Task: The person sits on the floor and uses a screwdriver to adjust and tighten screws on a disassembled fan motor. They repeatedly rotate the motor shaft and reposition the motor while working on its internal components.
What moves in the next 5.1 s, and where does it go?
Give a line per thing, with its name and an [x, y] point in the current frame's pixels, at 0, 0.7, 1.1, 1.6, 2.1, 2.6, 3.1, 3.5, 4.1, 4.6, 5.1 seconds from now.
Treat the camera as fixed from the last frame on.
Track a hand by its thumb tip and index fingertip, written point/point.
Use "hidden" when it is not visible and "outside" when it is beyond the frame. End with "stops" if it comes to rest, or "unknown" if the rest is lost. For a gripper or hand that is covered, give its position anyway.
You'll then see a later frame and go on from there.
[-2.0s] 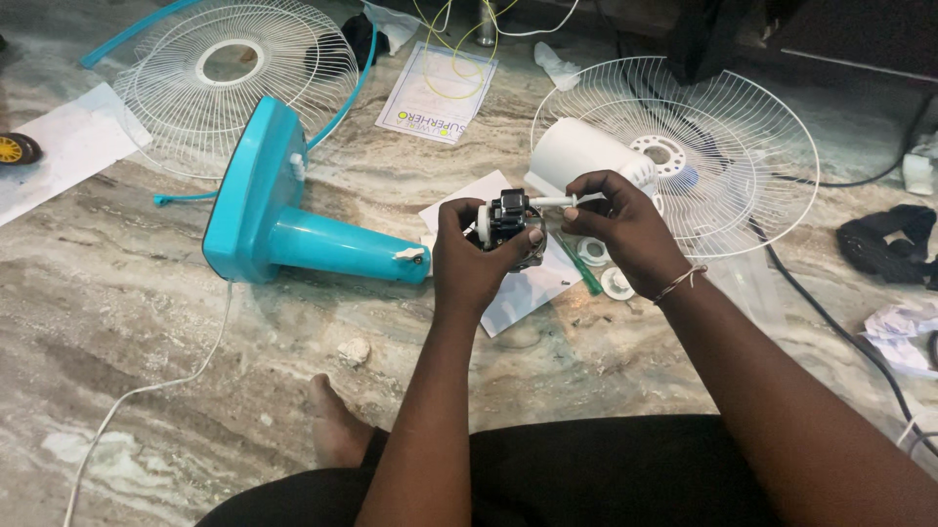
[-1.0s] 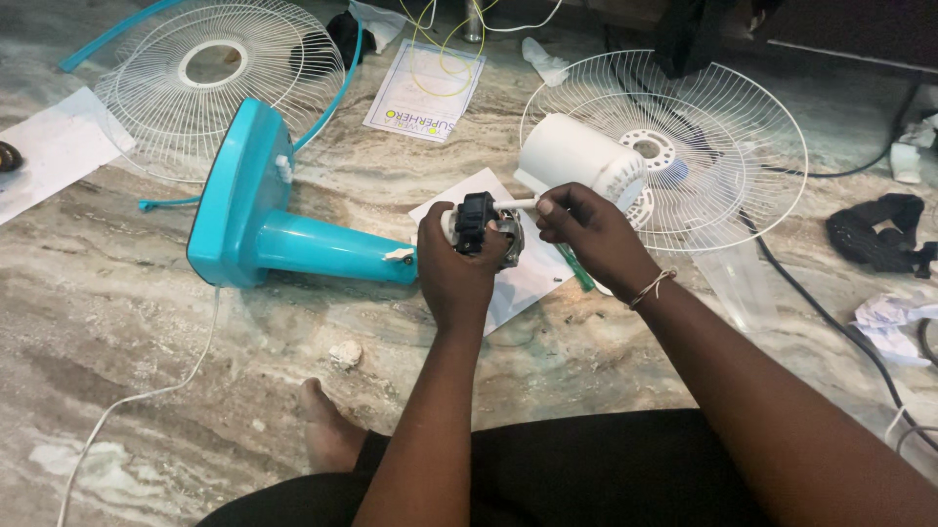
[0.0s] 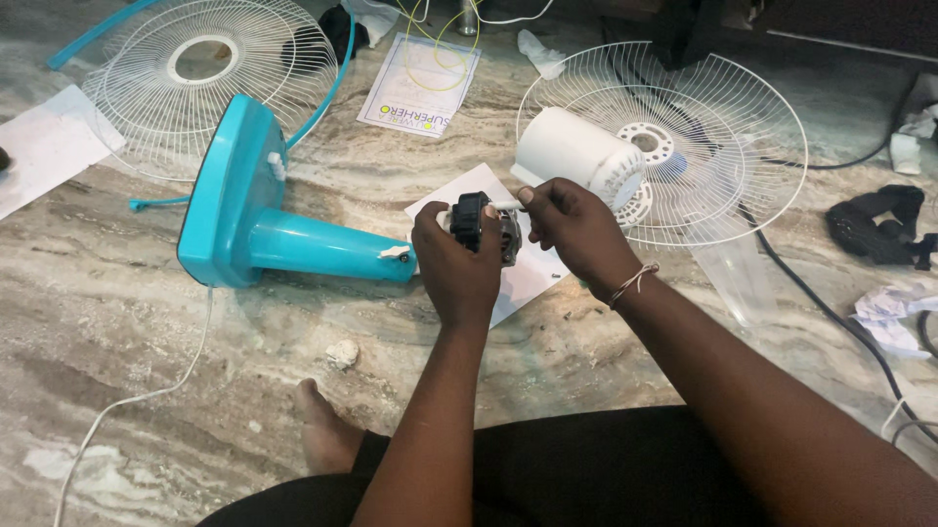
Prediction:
fan motor with shaft: [482, 230] [492, 236] [505, 241] [511, 252] [518, 253] [530, 256] [527, 258] [524, 260] [515, 279] [526, 275] [522, 291]
left hand: [493, 210]/[442, 206] [484, 212]/[463, 191] [498, 226]/[495, 204] [498, 230]/[493, 206] [503, 229]/[501, 208] [519, 232]/[523, 210] [514, 235]/[519, 213] [512, 235]/[513, 212] [505, 242]/[513, 224] [513, 229]/[510, 211] [522, 241]/[512, 222]
right hand: [522, 193]/[529, 217] [517, 208]/[522, 202] [526, 205]/[527, 207] [509, 213]/[527, 209] [528, 198]/[547, 226] [552, 199]/[549, 243] [537, 216]/[551, 232] [536, 224]/[544, 212] [528, 215]/[546, 246] [532, 207]/[547, 216] [547, 235]/[554, 243]

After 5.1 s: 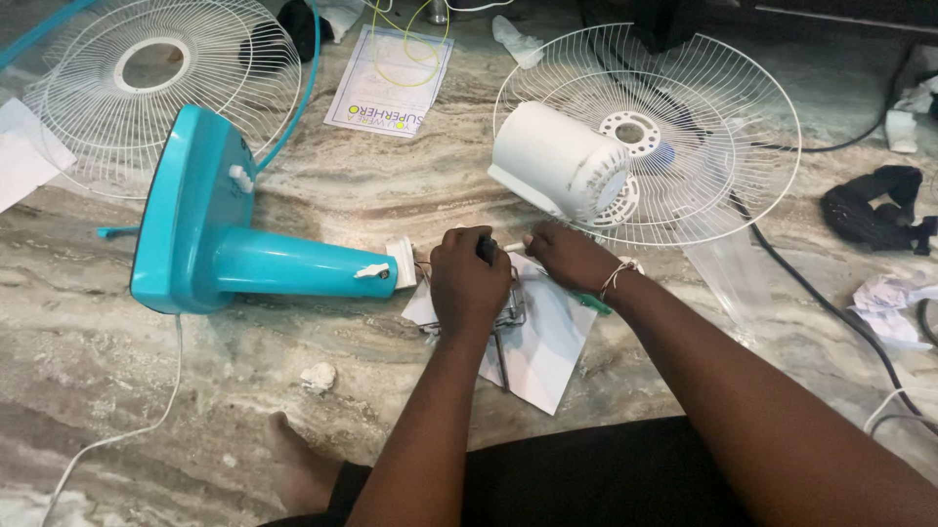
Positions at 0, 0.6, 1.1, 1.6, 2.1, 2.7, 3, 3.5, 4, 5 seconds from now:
fan motor with shaft: [501, 303] [498, 292] [497, 290] [495, 288] [505, 286] [511, 293] stops
green screwdriver: [592, 303] [592, 303] [592, 303] [592, 303] [592, 303] [592, 303] [592, 303] [561, 273] [528, 241] [522, 251]
left hand: [499, 252]/[487, 233] [495, 243]/[484, 238] [494, 240]/[484, 240] [460, 210]/[487, 222] [485, 233]/[482, 232] [508, 247]/[465, 239] [512, 249]/[475, 241] [512, 248]/[472, 239] [505, 251]/[467, 234] [503, 253]/[464, 232]
right hand: [526, 242]/[534, 250] [522, 234]/[515, 234] [527, 230]/[525, 243] [532, 228]/[525, 235] [542, 229]/[533, 231] [534, 231]/[529, 244] [539, 238]/[539, 257] [576, 282]/[582, 276] [519, 252]/[529, 234] [503, 257]/[500, 245]

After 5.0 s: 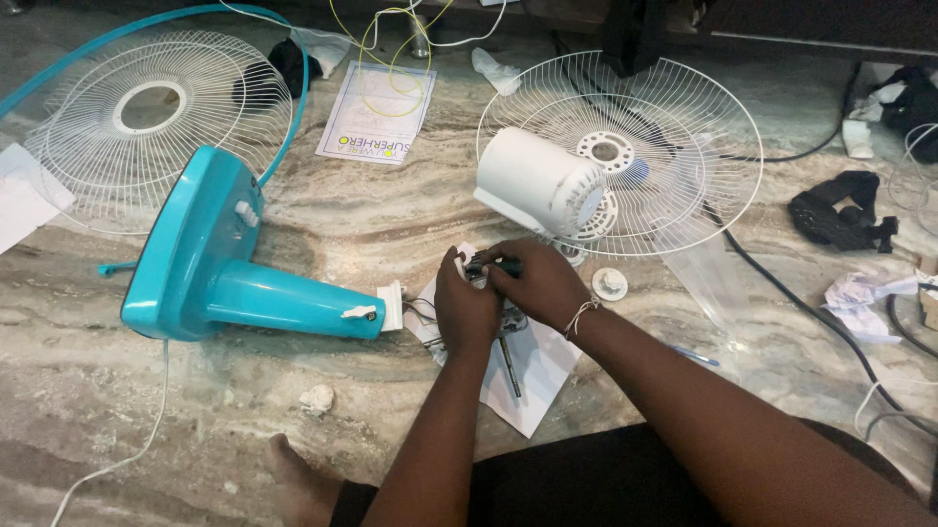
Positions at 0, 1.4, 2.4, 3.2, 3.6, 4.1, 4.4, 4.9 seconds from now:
green screwdriver: [506, 268] [514, 289] hidden hidden hidden hidden hidden hidden
left hand: [490, 270]/[452, 251] [536, 288]/[512, 282] [520, 284]/[514, 286] [527, 288]/[520, 289] [513, 279]/[511, 276] [513, 275]/[508, 278] stops
right hand: [489, 274]/[486, 262] [520, 252]/[533, 250] [528, 261]/[516, 256] [535, 262]/[543, 269] [534, 267]/[532, 260] [524, 253]/[524, 264] [527, 253]/[527, 255] [528, 243]/[524, 253]

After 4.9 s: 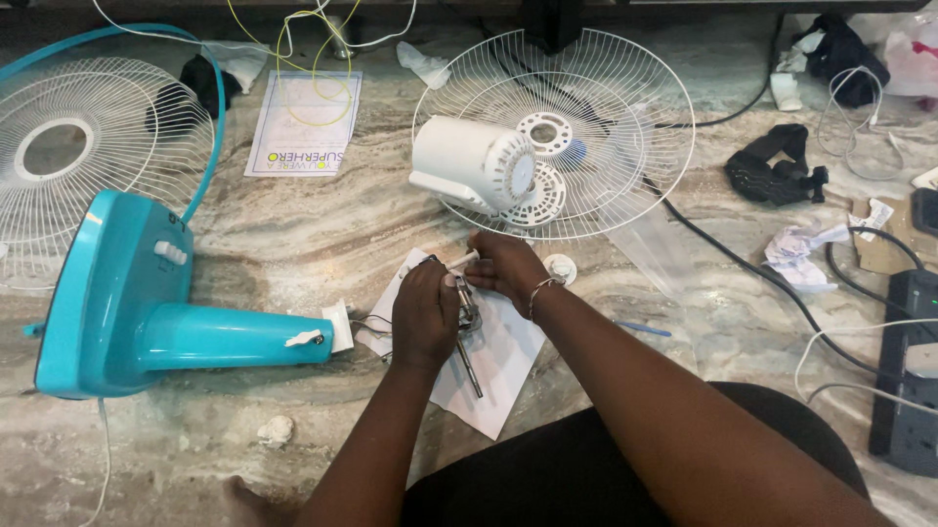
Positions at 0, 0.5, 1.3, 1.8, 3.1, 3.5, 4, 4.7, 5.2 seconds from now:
right hand: [473, 242]/[472, 253] [475, 251]/[469, 248] [470, 244]/[469, 256] [474, 258]/[468, 249] [481, 251]/[469, 249] [465, 257]/[462, 251] [471, 239]/[489, 261] [481, 261]/[486, 259] [475, 249]/[476, 265]

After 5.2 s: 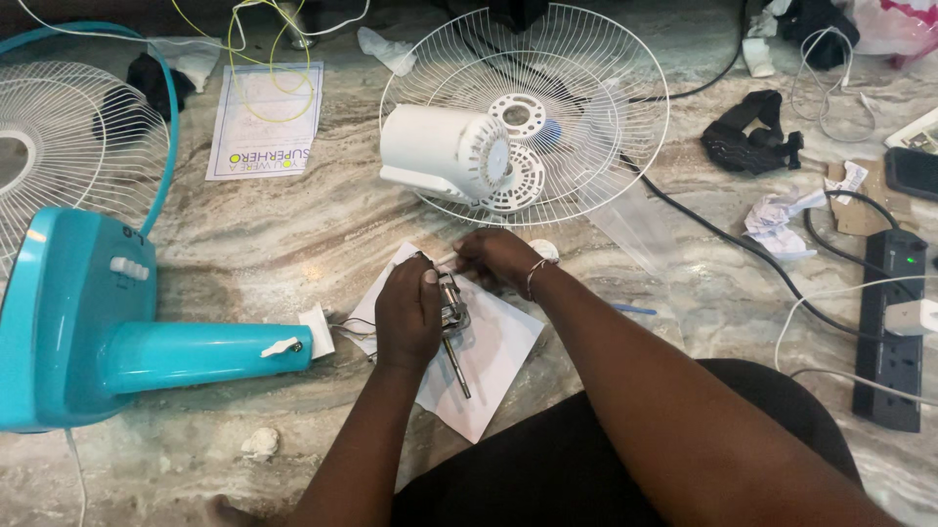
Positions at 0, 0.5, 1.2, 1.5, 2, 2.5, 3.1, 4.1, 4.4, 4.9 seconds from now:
fan motor with shaft: [450, 307] [448, 308] [447, 307] [441, 306] [444, 307] [449, 306] [451, 308] [444, 316] [432, 324] [428, 334]
left hand: [430, 270]/[430, 283] [431, 270]/[431, 281] [425, 266]/[431, 275] [408, 261]/[427, 273] [418, 265]/[431, 276] [431, 263]/[432, 277] [433, 266]/[436, 280] [437, 286]/[435, 282] [425, 294]/[419, 263] [411, 291]/[412, 268]
right hand: [457, 243]/[459, 259] [465, 253]/[473, 255] [460, 248]/[473, 261] [461, 244]/[474, 262] [463, 250]/[477, 265] [461, 254]/[471, 257] [474, 248]/[481, 269] [454, 244]/[459, 253] [432, 271]/[440, 265] [428, 303]/[431, 275]

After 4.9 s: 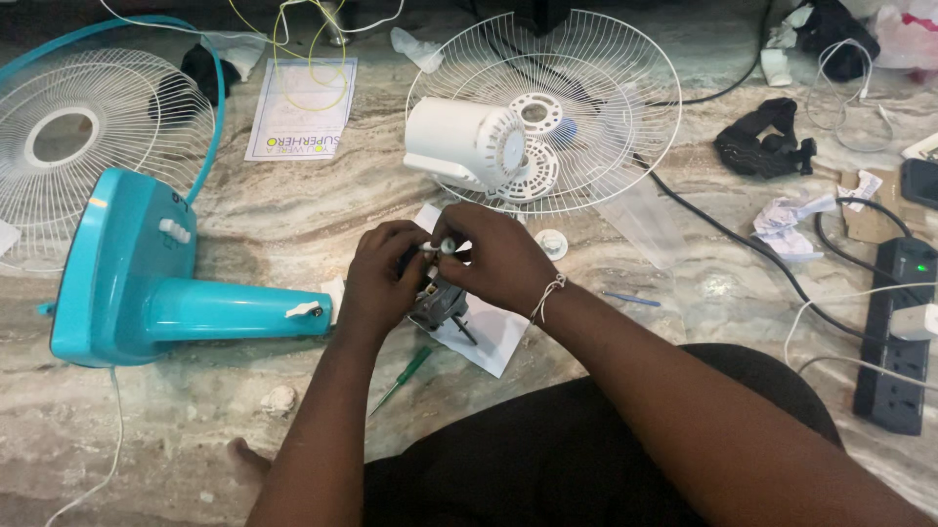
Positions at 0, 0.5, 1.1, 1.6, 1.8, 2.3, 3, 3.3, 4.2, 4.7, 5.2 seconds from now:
left hand: [424, 259]/[426, 237] [426, 252]/[426, 233] [422, 254]/[425, 233] [427, 253]/[423, 240] [407, 249]/[402, 226] [412, 240]/[415, 245] [410, 243]/[415, 247] [398, 242]/[410, 249] [365, 238]/[406, 248] stops
right hand: [438, 265]/[443, 240] [434, 244]/[454, 241] [444, 260]/[435, 239] [435, 246]/[458, 250] [427, 257]/[451, 252] [429, 244]/[456, 250] [437, 261]/[440, 237] [433, 267]/[442, 245] [429, 239]/[449, 281] [426, 276]/[456, 265] [442, 279]/[439, 262]

